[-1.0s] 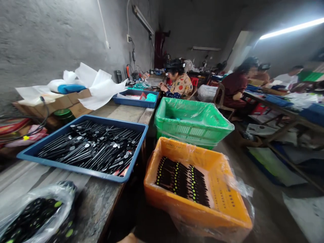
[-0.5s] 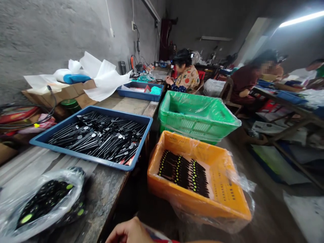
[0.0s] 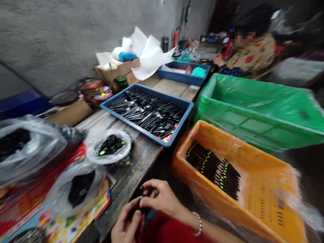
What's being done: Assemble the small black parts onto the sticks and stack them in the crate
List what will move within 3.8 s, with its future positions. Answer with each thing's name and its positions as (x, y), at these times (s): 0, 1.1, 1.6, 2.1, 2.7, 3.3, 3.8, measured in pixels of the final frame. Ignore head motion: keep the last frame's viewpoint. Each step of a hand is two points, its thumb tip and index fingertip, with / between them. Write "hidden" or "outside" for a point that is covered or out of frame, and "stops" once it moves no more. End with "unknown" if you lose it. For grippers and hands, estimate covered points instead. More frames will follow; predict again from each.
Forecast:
black stick assembly with green dot: (142, 201) (144, 207) (145, 209) (141, 208) (148, 200) (149, 203) (150, 206)
right hand: (139, 198)/(141, 189) (143, 201)/(148, 216) (145, 207)/(153, 215) (140, 208)/(146, 211) (144, 208)/(147, 199) (149, 215)/(144, 217) (148, 218)/(144, 218)

